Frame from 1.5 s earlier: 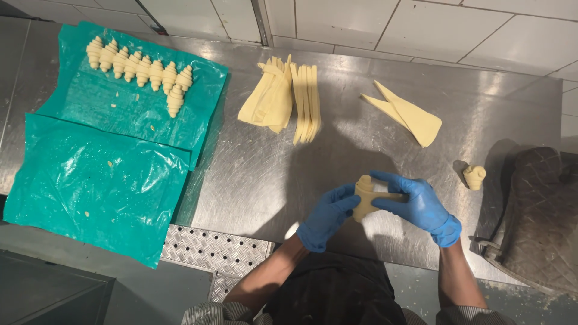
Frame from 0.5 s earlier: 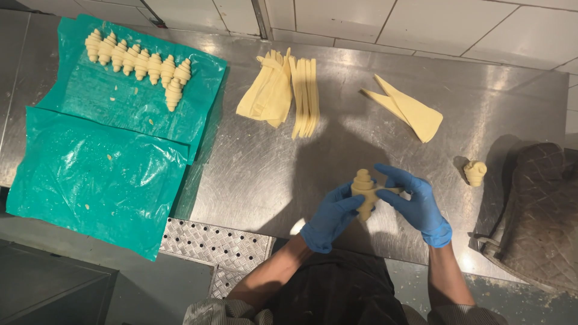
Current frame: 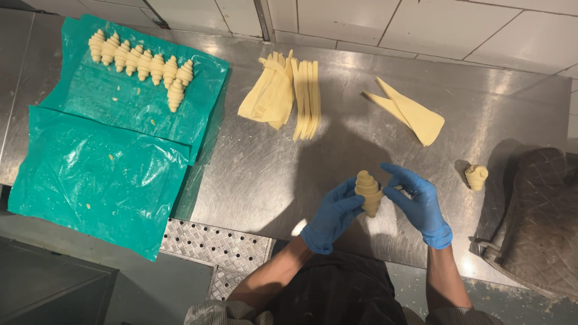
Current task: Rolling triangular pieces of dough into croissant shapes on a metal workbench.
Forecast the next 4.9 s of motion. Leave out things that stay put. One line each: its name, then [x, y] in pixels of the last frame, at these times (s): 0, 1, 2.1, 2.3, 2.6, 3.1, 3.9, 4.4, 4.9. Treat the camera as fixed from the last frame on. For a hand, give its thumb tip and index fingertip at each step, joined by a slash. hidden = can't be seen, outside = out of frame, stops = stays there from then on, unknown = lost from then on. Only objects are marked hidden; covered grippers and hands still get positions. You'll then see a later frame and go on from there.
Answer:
rolled dough croissant: [368, 192] [249, 161] [149, 102] [165, 99] stops
left hand: [360, 197]/[367, 178] [244, 168]/[247, 155] [156, 108]/[142, 95] [161, 122]/[130, 111] [266, 194]/[255, 180] [330, 184]/[324, 167] [335, 185]/[329, 174] [345, 184]/[340, 170] [346, 178]/[342, 166]
right hand: [386, 192]/[386, 167] [285, 161]/[284, 135] [379, 159]/[390, 154] [420, 151]/[441, 153] [408, 150]/[438, 128] [427, 147]/[439, 124] [329, 78]/[328, 62] [332, 80]/[330, 65] [343, 88]/[341, 62]

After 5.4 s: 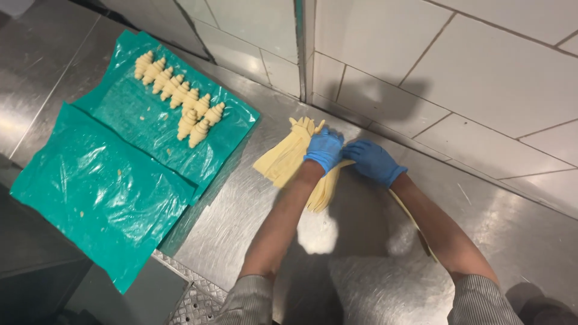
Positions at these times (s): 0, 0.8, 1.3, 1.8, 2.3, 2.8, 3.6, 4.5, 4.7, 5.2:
croissant dough triangle: hidden [384, 279] [339, 307] [327, 303] [325, 299] [319, 289] [306, 280] [338, 311] [332, 308] [320, 302]
croissant dough triangle: hidden [392, 267] [349, 288] [341, 286] [339, 284] [331, 275] [571, 289] [440, 246] stops
left hand: [340, 150]/[339, 138] [353, 289]/[350, 241] [323, 313]/[330, 271] [328, 320]/[334, 277] [321, 309]/[331, 282] [311, 288]/[322, 278] [289, 272]/[302, 266] outside/[318, 315] outside/[326, 300] [306, 321]/[306, 312]
right hand: [353, 162]/[343, 154] [379, 280]/[383, 268] [348, 312]/[344, 296] [337, 314]/[334, 301] [334, 310]/[332, 299] [328, 297]/[331, 288] outside [346, 303]/[329, 292] [340, 307]/[327, 294] [336, 286]/[328, 275]

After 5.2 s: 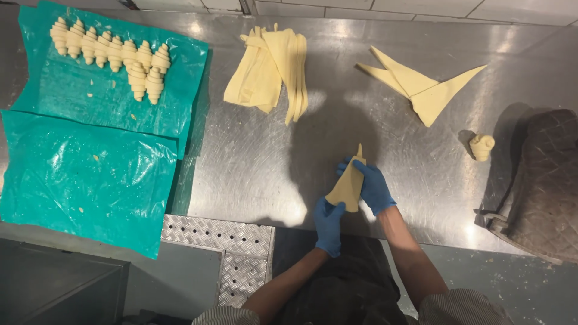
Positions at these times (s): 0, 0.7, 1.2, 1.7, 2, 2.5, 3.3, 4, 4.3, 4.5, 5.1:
croissant dough triangle: [349, 184] [336, 172] [339, 161] [338, 160] [336, 162] [338, 163] [337, 163] [338, 160] [338, 157] [336, 157] [336, 153]
left hand: [342, 204]/[339, 198] [353, 226]/[340, 191] [357, 226]/[342, 190] [355, 228]/[340, 192] [338, 209]/[311, 172] [329, 221]/[319, 188] [338, 239]/[329, 196] [342, 226]/[332, 181] [341, 212]/[333, 172] [329, 189]/[333, 166] [333, 172]/[334, 153]
right hand: [357, 162]/[347, 159] [336, 151]/[330, 150] [345, 112]/[337, 113] [345, 75]/[338, 80] [366, 114]/[368, 99] [339, 214]/[348, 192] [323, 218]/[334, 196] [330, 205]/[336, 182] [337, 191]/[339, 173] [338, 187]/[338, 178] [338, 173]/[339, 160]

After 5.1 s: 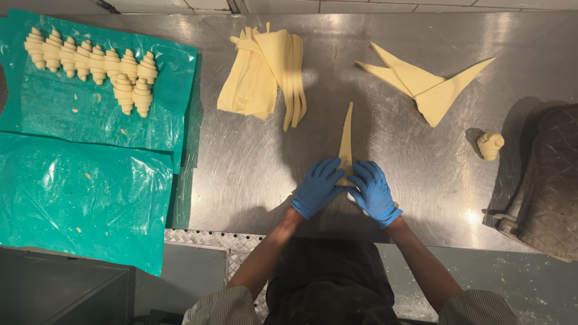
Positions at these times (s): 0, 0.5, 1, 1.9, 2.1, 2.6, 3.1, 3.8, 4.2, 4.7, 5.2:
croissant dough triangle: [345, 168] [348, 163] [358, 195] [379, 202] [380, 200] [390, 199] [389, 202] [316, 193] [102, 136] [98, 116] [105, 97]
left hand: [343, 188]/[343, 169] [341, 171]/[349, 149] [344, 193]/[352, 183] [371, 204]/[376, 188] [377, 206]/[383, 190] [384, 206]/[390, 186] [381, 205]/[383, 184] [313, 200]/[322, 175] [130, 143]/[114, 128] [121, 122]/[102, 105] [108, 126]/[84, 106]
right hand: [348, 190]/[349, 177] [351, 177]/[370, 147] [368, 196]/[361, 165] [397, 202]/[392, 171] [398, 200]/[392, 170] [405, 195]/[399, 171] [404, 191]/[399, 168] [333, 176]/[334, 145] [275, 167]/[275, 146] [280, 160]/[284, 142] [361, 172]/[375, 158]

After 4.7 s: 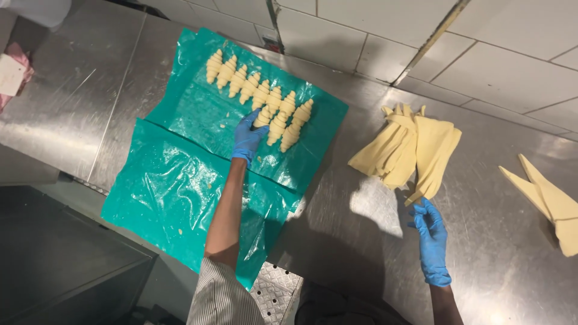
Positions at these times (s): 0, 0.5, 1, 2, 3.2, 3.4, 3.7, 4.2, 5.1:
croissant dough triangle: [263, 118] [287, 108] stops
croissant dough triangle: [569, 237] [569, 237] outside [475, 288] [448, 247] [450, 244] [451, 242] [448, 240] [446, 243]
left hand: [268, 128]/[259, 108] [261, 128]/[248, 105] [367, 216]/[363, 201] [509, 322]/[502, 302] [467, 324]/[464, 282] outside/[465, 284] outside/[464, 283] [458, 323]/[462, 284] [447, 310]/[436, 268]
right hand: [416, 217]/[423, 201] [494, 259]/[510, 249] [565, 231]/outside [518, 285]/[486, 284] [480, 220]/[462, 213] [489, 207]/[471, 201] [497, 187]/[478, 184] [501, 162]/[486, 160] [449, 303]/[470, 286]

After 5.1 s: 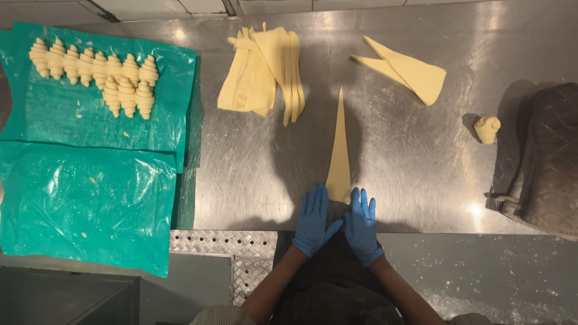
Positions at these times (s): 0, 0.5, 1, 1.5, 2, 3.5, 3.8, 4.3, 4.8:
croissant dough triangle: [340, 164] [342, 166] [343, 164] [342, 160] [341, 160] [353, 163] [376, 174] [412, 186] [418, 186]
left hand: [344, 222]/[324, 190] [343, 244]/[335, 204] [348, 238]/[339, 192] [349, 230]/[338, 186] [343, 205]/[338, 175] [347, 167]/[350, 155] [368, 180]/[373, 169] [405, 193]/[409, 176] [418, 194]/[419, 177]
right hand: [345, 215]/[353, 193] [335, 226]/[341, 204] [334, 216]/[344, 190] [337, 211]/[344, 187] [343, 192]/[346, 179] [355, 173]/[359, 139] [382, 180]/[374, 146] [428, 186]/[419, 155] [435, 188]/[425, 158]

